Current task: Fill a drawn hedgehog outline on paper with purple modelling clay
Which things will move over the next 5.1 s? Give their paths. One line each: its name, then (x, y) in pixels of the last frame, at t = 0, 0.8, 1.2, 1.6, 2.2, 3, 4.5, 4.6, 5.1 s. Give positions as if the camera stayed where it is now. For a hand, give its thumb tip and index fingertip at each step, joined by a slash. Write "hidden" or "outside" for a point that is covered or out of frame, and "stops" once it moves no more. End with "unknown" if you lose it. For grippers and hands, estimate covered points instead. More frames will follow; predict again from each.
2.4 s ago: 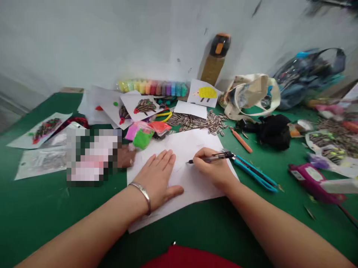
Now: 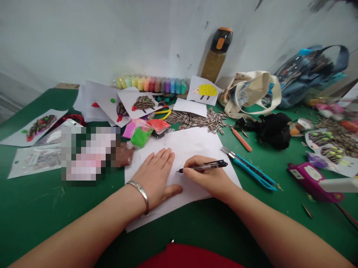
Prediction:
black pen: (203, 167) (202, 167) (209, 163) (218, 157) (225, 149) (226, 153) (199, 177) (200, 177) (202, 175)
right hand: (185, 169)/(184, 172) (186, 170)/(184, 173) (195, 171)/(194, 174) (206, 169)/(207, 170) (214, 160)/(213, 162) (205, 154)/(203, 156) (183, 176)/(179, 177) (185, 175)/(180, 175) (186, 175)/(182, 175)

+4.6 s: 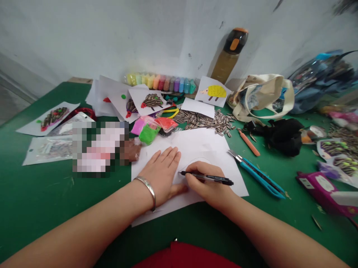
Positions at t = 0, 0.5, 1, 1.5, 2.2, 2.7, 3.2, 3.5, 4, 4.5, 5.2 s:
black pen: (206, 177) (208, 176) (206, 179) (210, 176) (210, 173) (229, 165) (232, 162) (221, 171) (226, 151) (224, 140) (224, 140)
right hand: (191, 175)/(186, 174) (192, 175)/(188, 174) (190, 177)/(184, 178) (194, 176)/(190, 178) (193, 173)/(189, 174) (209, 154)/(205, 146) (218, 160)/(214, 151) (215, 166)/(206, 161) (230, 147)/(223, 137) (231, 147)/(221, 135) (211, 157)/(203, 157)

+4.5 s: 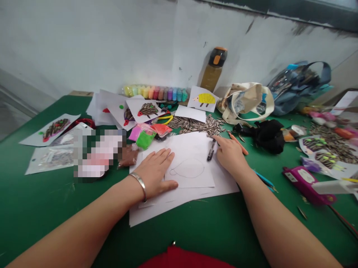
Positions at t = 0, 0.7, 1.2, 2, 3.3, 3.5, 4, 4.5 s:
small paper with hedgehog outline: (189, 169) (188, 168) (190, 169) (199, 180) stops
bag of purple clay: hidden hidden hidden hidden hidden hidden (190, 141) (188, 155)
bag of green clay: (145, 139) (145, 139) (145, 139) (144, 139) (159, 146) stops
bag of pink clay: (135, 133) (135, 133) (135, 133) (139, 131) (145, 142) stops
left hand: (176, 184)/(174, 155) (177, 185)/(172, 156) (177, 173)/(172, 156) (142, 139)/(138, 128) (157, 123)/(154, 118) (156, 120)/(153, 122) (182, 134)/(177, 139) (190, 166)/(182, 169)
right hand: (222, 148)/(212, 138) (203, 158)/(197, 158) (202, 159)/(203, 165) (202, 155)/(196, 155) (201, 157)/(194, 158) (201, 156)/(194, 158) (202, 153)/(199, 136) (192, 167)/(192, 160)

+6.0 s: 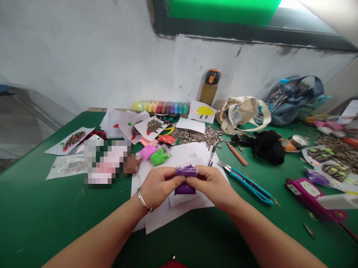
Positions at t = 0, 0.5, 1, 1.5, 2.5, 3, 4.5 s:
bag of purple clay: (186, 180) (186, 183) (187, 192) (188, 187) (185, 189) (186, 192) (181, 179)
left hand: (184, 178)/(180, 187) (187, 181)/(185, 187) (185, 190)/(177, 200) (188, 188)/(187, 192) (186, 185)/(184, 193) (185, 188)/(184, 195) (183, 180)/(182, 181)
right hand: (186, 181)/(185, 180) (187, 180)/(190, 187) (185, 194)/(186, 188) (192, 180)/(192, 184) (188, 183)/(186, 180) (189, 179)/(190, 188) (187, 186)/(185, 181)

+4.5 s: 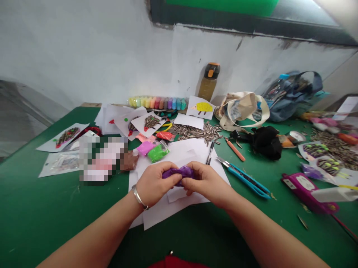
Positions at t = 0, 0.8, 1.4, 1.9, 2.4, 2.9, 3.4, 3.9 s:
bag of purple clay: (179, 175) (180, 178) (181, 178) (180, 175) (177, 171) (173, 165) (147, 143) (148, 152)
small lump of purple clay: hidden hidden hidden hidden hidden (198, 165) (201, 158) (203, 154)
left hand: (180, 176)/(180, 177) (183, 178)/(182, 180) (182, 178)/(182, 180) (181, 173)/(179, 175) (180, 172)/(179, 172) (176, 165)/(175, 163) (146, 146)/(143, 135) (177, 170)/(182, 161)
right hand: (184, 182)/(183, 177) (186, 175)/(186, 179) (184, 174)/(186, 177) (186, 169)/(184, 173) (184, 178)/(186, 174) (189, 171)/(193, 169) (205, 151)/(199, 152) (201, 157)/(199, 148)

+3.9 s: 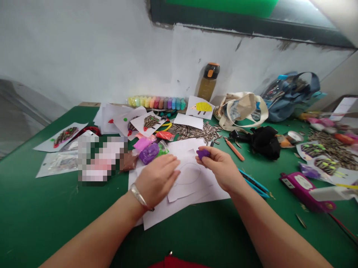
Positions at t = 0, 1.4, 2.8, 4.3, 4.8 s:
black pen: (210, 152) (210, 152) (215, 151) (211, 171) (212, 181)
small lump of purple clay: (203, 154) (178, 165) (173, 160) (169, 150) (175, 155)
left hand: (177, 170)/(182, 161) (178, 164)/(178, 161) (171, 159)/(173, 158) (171, 148)/(170, 148) (178, 153)/(176, 154)
right hand: (201, 157)/(199, 148) (199, 163)/(193, 147) (206, 156)/(206, 157) (195, 162)/(192, 158) (194, 175)/(191, 175)

